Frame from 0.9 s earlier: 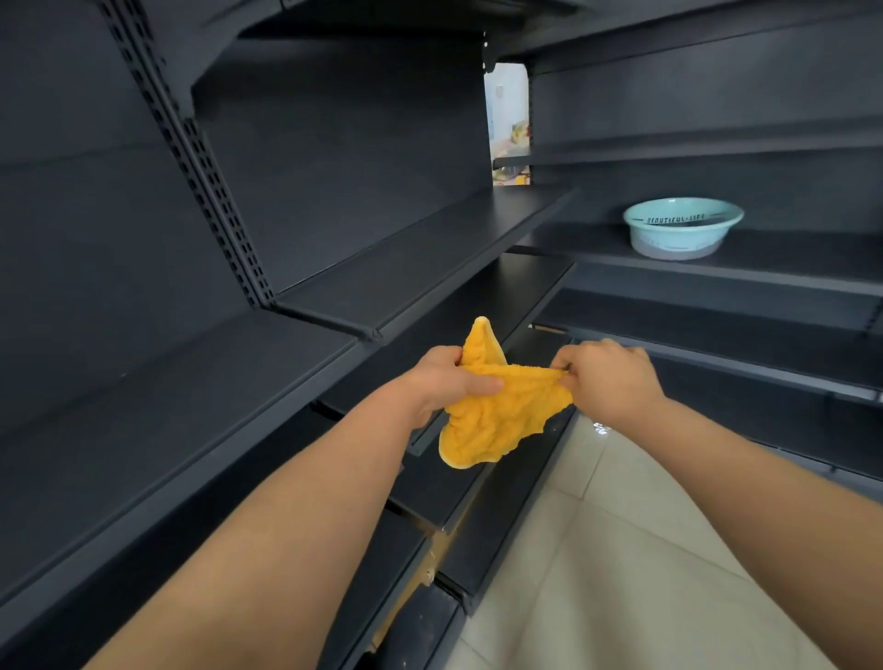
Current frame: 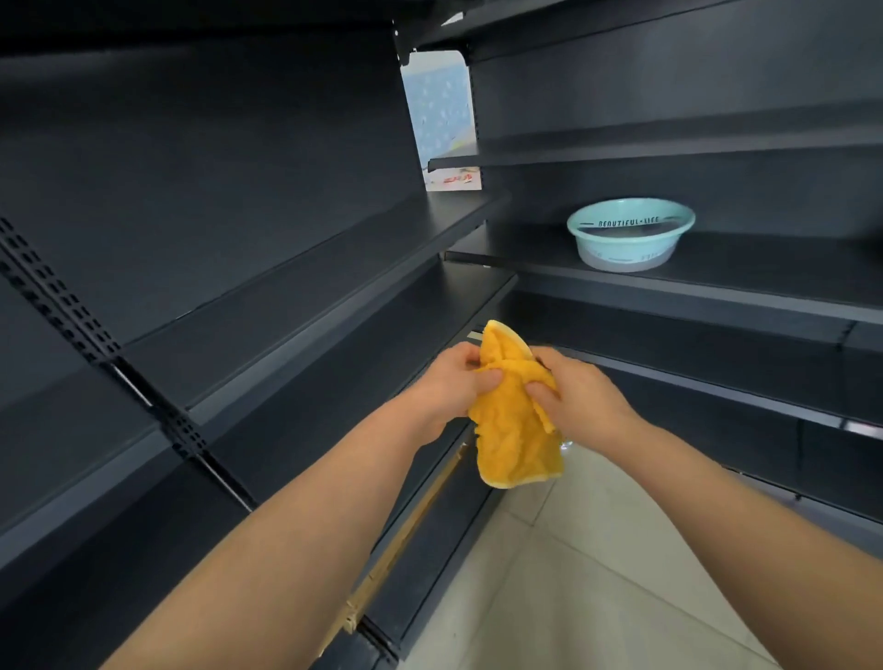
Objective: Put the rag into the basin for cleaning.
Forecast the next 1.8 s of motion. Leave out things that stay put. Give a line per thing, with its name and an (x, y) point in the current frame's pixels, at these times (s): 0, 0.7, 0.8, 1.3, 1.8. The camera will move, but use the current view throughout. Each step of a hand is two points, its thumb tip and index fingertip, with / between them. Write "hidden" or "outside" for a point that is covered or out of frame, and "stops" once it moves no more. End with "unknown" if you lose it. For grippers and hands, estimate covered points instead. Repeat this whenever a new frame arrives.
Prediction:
yellow rag: (516, 412) (528, 314) (536, 307) (585, 234) (621, 225)
left hand: (505, 368)/(494, 357) (527, 290)/(519, 287) (533, 291)/(525, 279) (590, 208)/(581, 209) (621, 201)/(613, 205)
right hand: (520, 379)/(522, 348) (552, 279)/(541, 265) (558, 270)/(548, 261) (607, 218)/(600, 203) (649, 213)/(641, 200)

